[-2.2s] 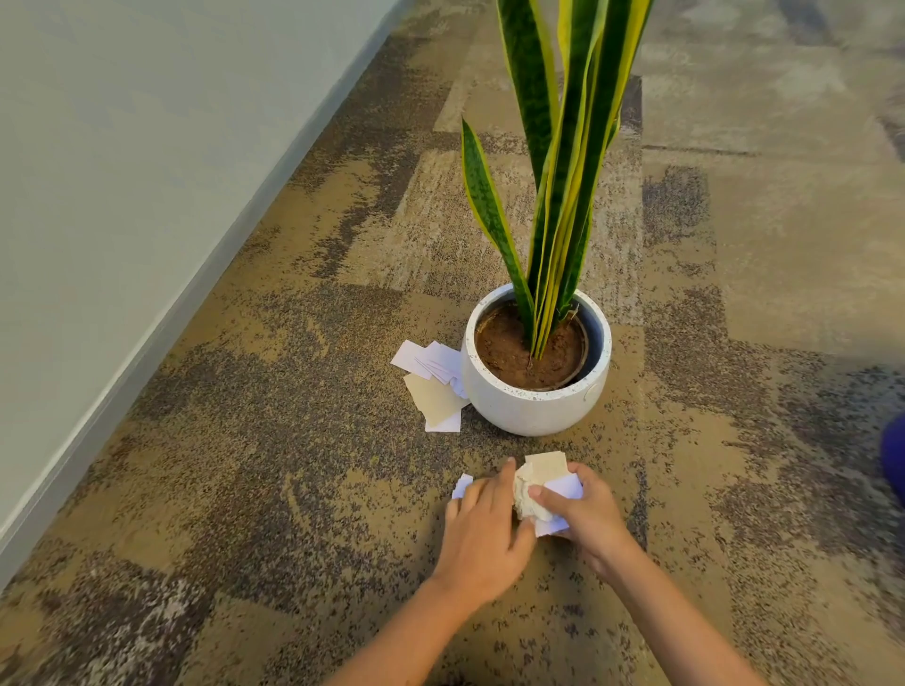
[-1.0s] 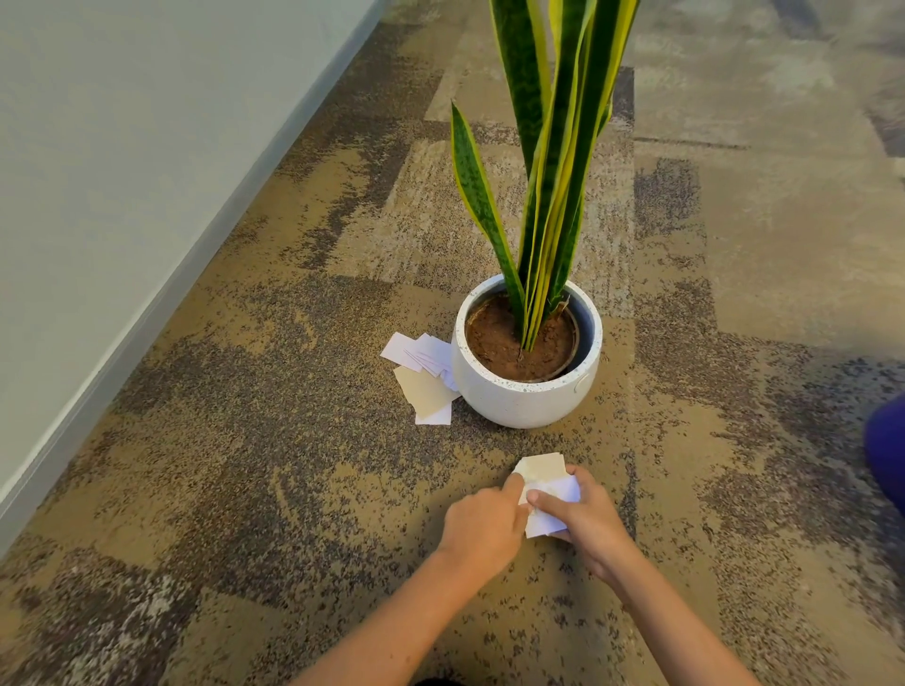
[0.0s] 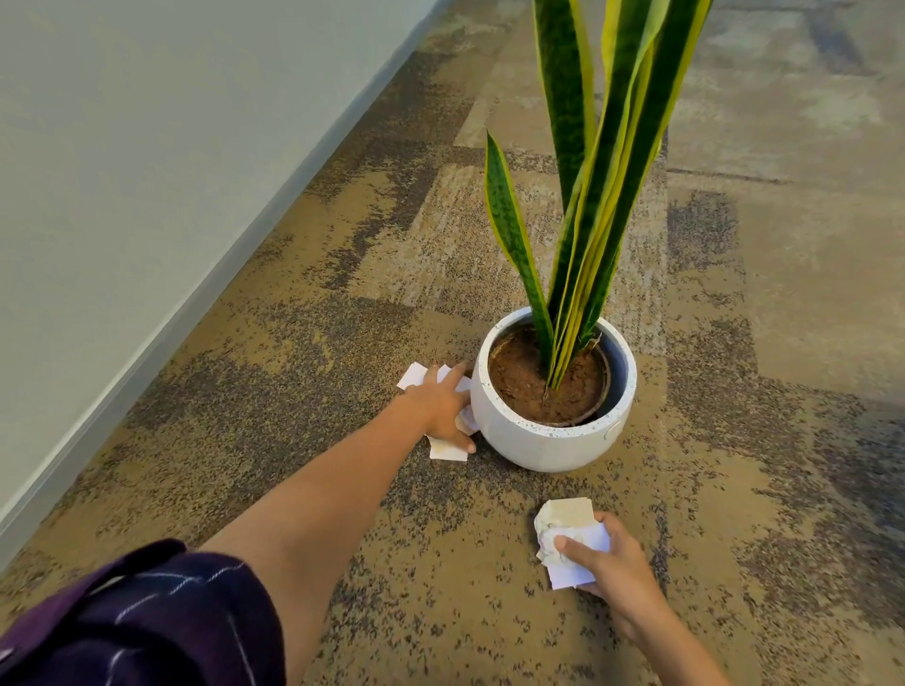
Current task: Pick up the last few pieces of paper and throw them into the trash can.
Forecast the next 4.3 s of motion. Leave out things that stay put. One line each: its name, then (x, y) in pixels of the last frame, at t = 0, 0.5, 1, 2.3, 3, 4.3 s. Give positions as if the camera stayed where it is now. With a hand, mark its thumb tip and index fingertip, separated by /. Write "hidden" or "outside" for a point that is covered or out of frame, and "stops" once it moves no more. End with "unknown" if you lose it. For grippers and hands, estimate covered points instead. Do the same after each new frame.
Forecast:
torn white paper piece: (465, 413) (481, 457) (481, 454) (560, 543) hidden hidden
beige paper square: (445, 447) (426, 432) (403, 460) (430, 476) (430, 476) (444, 485)
white paper card: (413, 376) (378, 466) (382, 487) (385, 496) (387, 492) (423, 478)
white paper card: (452, 379) (456, 468) (461, 500) (504, 670) stops
left hand: (470, 453)/(476, 391) (463, 501)/(457, 445) (487, 462)/(463, 437) (551, 524)/(543, 524) (402, 485)/(360, 466) (421, 478)/(394, 453)
right hand: (556, 541)/(571, 516) (556, 542)/(570, 516) (556, 541)/(574, 514) (572, 528)/(567, 519) (557, 542)/(571, 519) (553, 544)/(570, 517)

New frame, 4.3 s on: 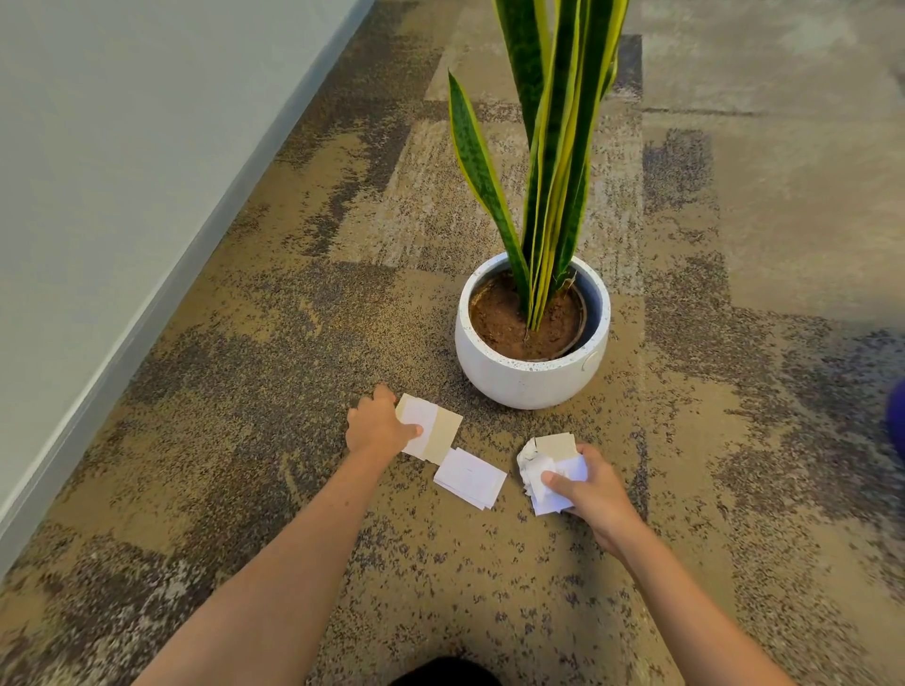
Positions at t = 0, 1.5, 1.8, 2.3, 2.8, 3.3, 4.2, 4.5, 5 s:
stack of white and beige paper pieces: (552, 472) (551, 473) (551, 473) (575, 487) (559, 473) (578, 490) stops
beige paper square: (437, 431) (480, 532) (481, 532) (549, 481) (577, 463) (598, 480) stops
white paper card: (417, 426) (498, 496) (495, 497) (515, 467) (542, 470) (569, 494) stops
white paper card: (470, 478) (470, 478) (470, 478) (470, 478) (470, 478) (502, 577) (419, 430) (427, 430) (444, 428)
white paper card: hidden (420, 429) (420, 429) (420, 429) (420, 429) (420, 429) (420, 429) (428, 434) (442, 418)
left hand: (415, 427)/(387, 407) (483, 500)/(492, 461) (483, 496)/(488, 461) (516, 471)/(510, 452) (553, 475)/(530, 463) (500, 569)/(500, 506) (415, 431)/(397, 423) (423, 437)/(402, 413) (435, 442)/(430, 427)
right hand: (542, 474)/(558, 451) (543, 473)/(563, 449) (544, 472)/(561, 451) (550, 484)/(551, 459) (560, 464)/(554, 449) (572, 488)/(587, 464) stops

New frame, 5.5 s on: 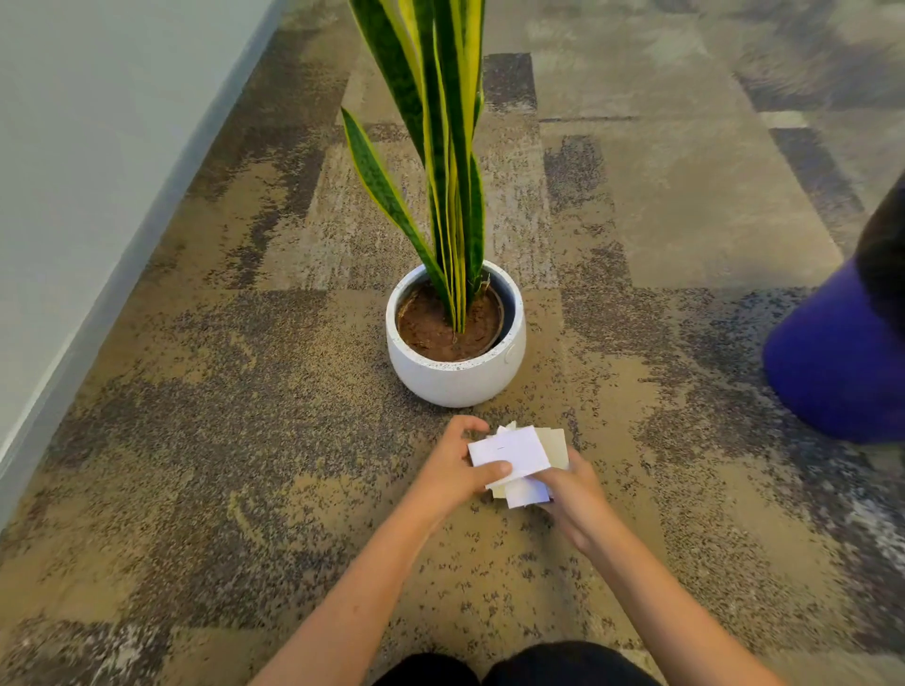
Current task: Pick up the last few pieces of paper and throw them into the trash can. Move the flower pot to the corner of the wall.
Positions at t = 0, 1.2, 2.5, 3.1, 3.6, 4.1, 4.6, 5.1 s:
stack of white and beige paper pieces: (520, 461) outside hidden hidden hidden hidden hidden outside
beige paper square: (552, 448) outside hidden hidden hidden hidden hidden hidden
white paper card: (509, 455) outside hidden hidden hidden hidden hidden hidden
left hand: (507, 468)/(489, 432) (542, 517)/(542, 427) (525, 507)/(539, 436) (397, 544)/(367, 469) (390, 559)/(366, 476) (354, 555)/(362, 508) unknown
right hand: (520, 461)/(526, 435) outside (714, 380)/(701, 360) (575, 562)/(573, 484) (578, 561)/(572, 483) (564, 551)/(586, 484) outside unknown

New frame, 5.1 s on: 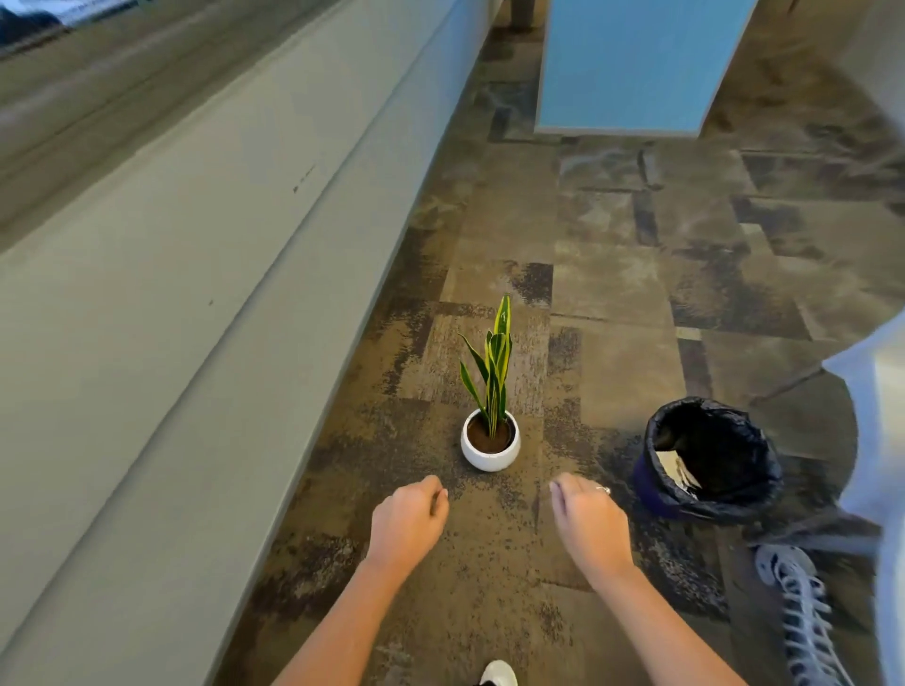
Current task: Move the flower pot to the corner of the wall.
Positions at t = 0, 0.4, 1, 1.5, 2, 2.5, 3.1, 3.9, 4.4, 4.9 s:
snake plant in white pot: (491, 440) (491, 440) (491, 440) (491, 440) (492, 440) (493, 437) (462, 406) (369, 427) (345, 433) (343, 431)
left hand: (442, 490)/(434, 505) (431, 441)/(431, 442) (425, 370)/(429, 368) (456, 420)/(446, 408) (474, 440)/(460, 425) (469, 436)/(462, 421) (436, 407)/(423, 393) (348, 429)/(341, 418) (324, 436)/(318, 425) (320, 435)/(317, 426)
right hand: (557, 491)/(557, 499) (565, 446)/(567, 446) (540, 372)/(546, 364) (513, 423)/(528, 407) (507, 443)/(513, 420) (508, 439)/(511, 417) (479, 403)/(478, 380) (385, 424)/(386, 403) (360, 426)/(359, 405) (360, 427)/(359, 404)

